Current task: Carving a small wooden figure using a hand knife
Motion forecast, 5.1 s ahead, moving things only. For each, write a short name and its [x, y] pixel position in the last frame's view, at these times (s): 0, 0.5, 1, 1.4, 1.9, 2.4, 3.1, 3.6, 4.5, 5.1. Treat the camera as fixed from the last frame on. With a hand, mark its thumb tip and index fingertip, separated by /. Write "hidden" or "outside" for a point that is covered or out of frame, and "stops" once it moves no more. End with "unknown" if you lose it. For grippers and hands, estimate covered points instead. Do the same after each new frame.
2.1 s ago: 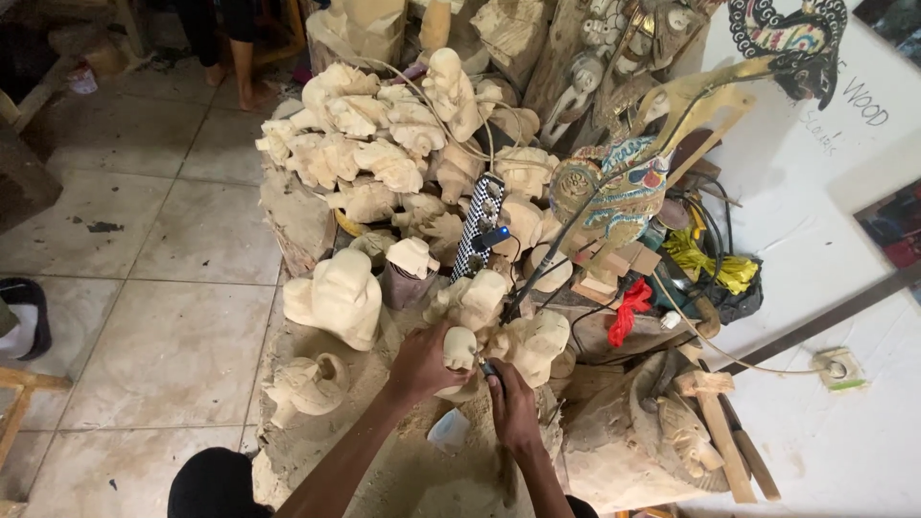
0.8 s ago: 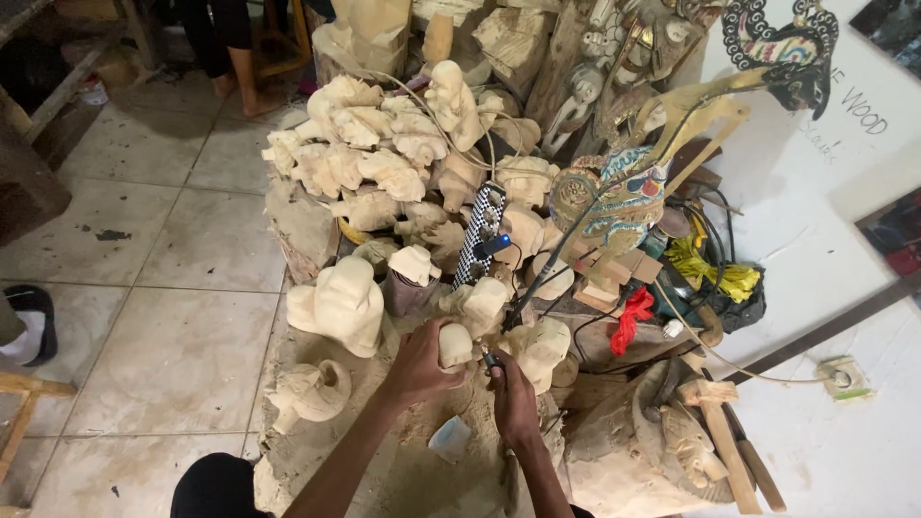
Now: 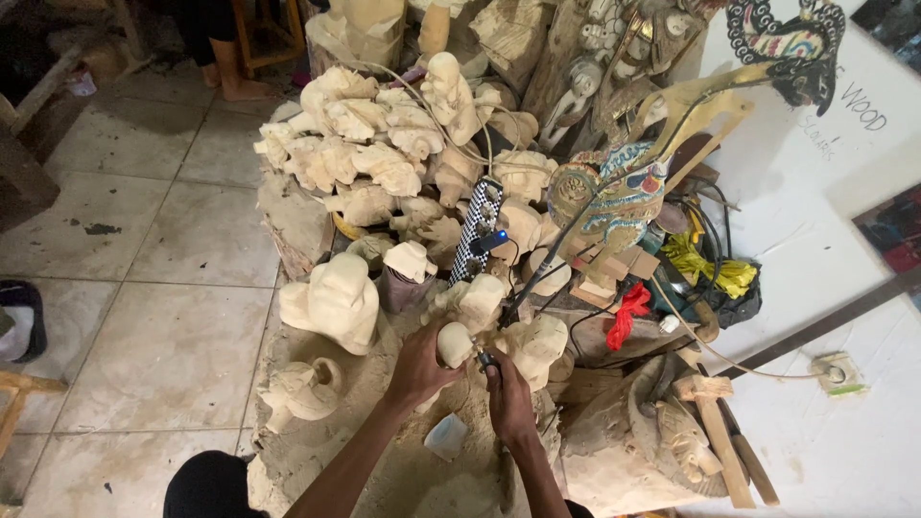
right hand: [491, 367]/[485, 350] [486, 373]/[479, 354] [485, 374]/[479, 355] [482, 377]/[477, 359] [482, 372]/[475, 353] [483, 375]/[480, 363] [477, 380]/[473, 366] [481, 378]/[477, 364] [483, 365]/[482, 349] [481, 361]/[477, 344]

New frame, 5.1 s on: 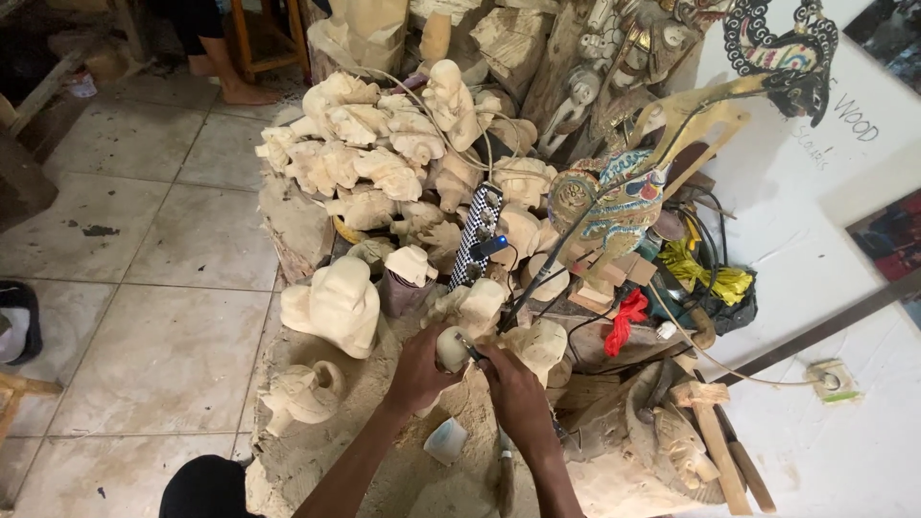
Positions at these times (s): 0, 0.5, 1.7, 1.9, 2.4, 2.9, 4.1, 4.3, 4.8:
dark handheld carving tool: [476, 354] [474, 347] [480, 347] [483, 347] [477, 355] [492, 360] [480, 378] [481, 378] [481, 390]
right hand: [481, 365]/[476, 348] [479, 353]/[471, 339] [481, 349]/[472, 347] [486, 350]/[478, 338] [476, 357]/[464, 349] [489, 360]/[477, 350] [482, 384]/[476, 366] [483, 385]/[479, 367] [470, 396]/[477, 369]

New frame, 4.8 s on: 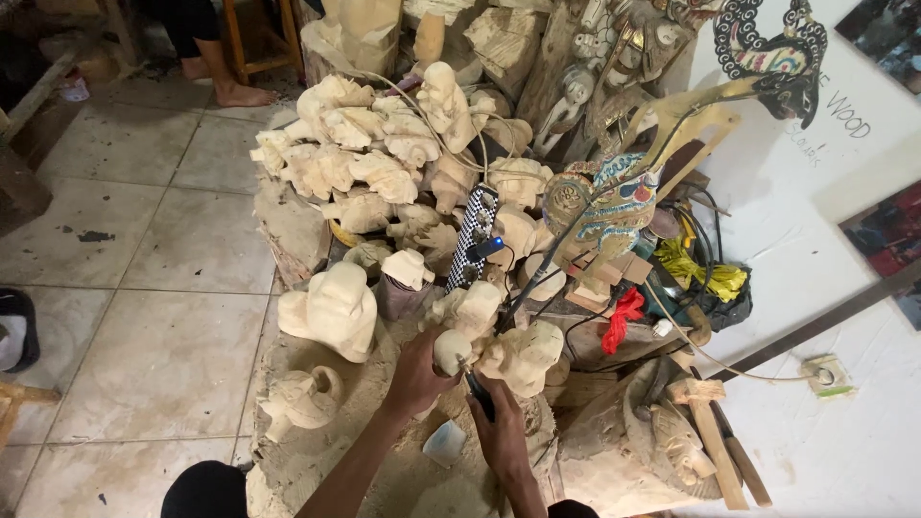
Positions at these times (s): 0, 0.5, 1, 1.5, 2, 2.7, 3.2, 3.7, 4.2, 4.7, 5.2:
dark handheld carving tool: [479, 393] [480, 379] [482, 379] [483, 378] [479, 386] [487, 379] [490, 380] [491, 379] [490, 377] [487, 354] [484, 356]
right hand: [468, 398]/[474, 371] [472, 385]/[474, 358] [476, 388]/[478, 364] [476, 385]/[477, 361] [472, 391]/[475, 368] [479, 387]/[483, 362] [481, 385]/[483, 368] [481, 383]/[483, 363] [480, 381]/[482, 361] [480, 358]/[470, 342] [472, 359]/[464, 346]

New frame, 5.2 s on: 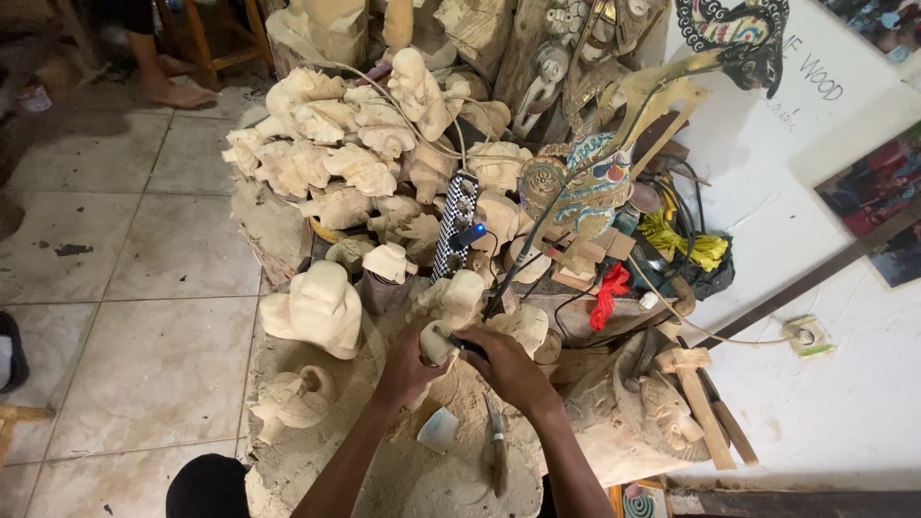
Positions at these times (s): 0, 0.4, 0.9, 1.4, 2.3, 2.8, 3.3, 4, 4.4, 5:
dark handheld carving tool: [468, 345] [473, 347] [479, 350] [484, 355] [473, 355] [473, 364] [469, 370] [466, 372] [467, 368] [474, 367]
left hand: [455, 355]/[438, 320] [456, 355]/[438, 319] [455, 358]/[439, 324] [443, 368]/[433, 322] [447, 355]/[411, 319] [450, 355]/[435, 319] stops
right hand: [456, 349]/[447, 337] [460, 349]/[450, 335] [470, 357]/[463, 335] [477, 364]/[475, 339] [469, 364]/[467, 338] [465, 368]/[465, 344] [461, 374]/[461, 354] [460, 379]/[458, 354] [463, 375]/[461, 355] [464, 373]/[465, 348]

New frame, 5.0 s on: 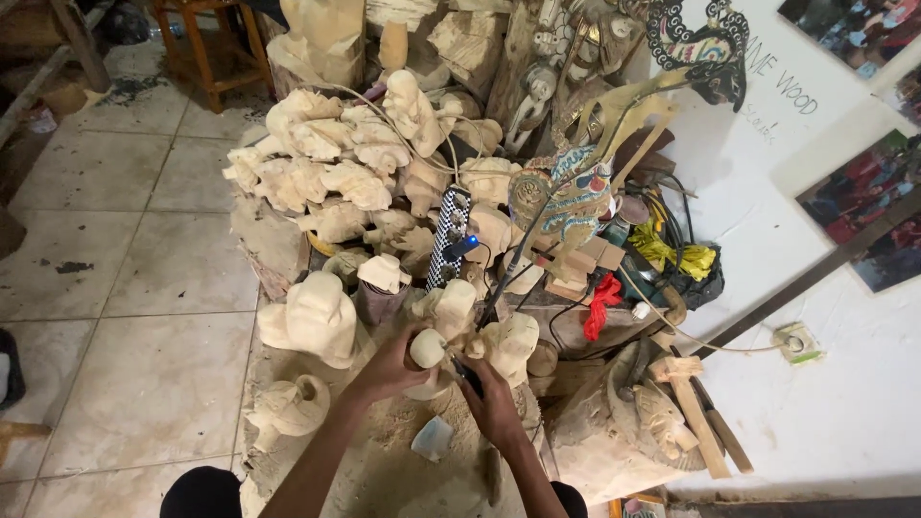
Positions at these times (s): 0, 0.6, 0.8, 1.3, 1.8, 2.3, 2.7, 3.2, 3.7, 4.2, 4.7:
dark handheld carving tool: [466, 374] [465, 365] [461, 356] [454, 346] [453, 344] [454, 352] [459, 359] [453, 376] [455, 376] [457, 371] [464, 364]
left hand: [436, 373]/[433, 325] [447, 367]/[416, 329] stops
right hand: [456, 380]/[457, 356] [461, 372]/[459, 351] [460, 364]/[454, 343] [452, 352]/[440, 339] [450, 351]/[438, 342] [448, 357]/[437, 343] [455, 370]/[447, 345] [451, 385]/[445, 358] [448, 382]/[449, 362] [454, 378]/[454, 359] [457, 366]/[455, 347]

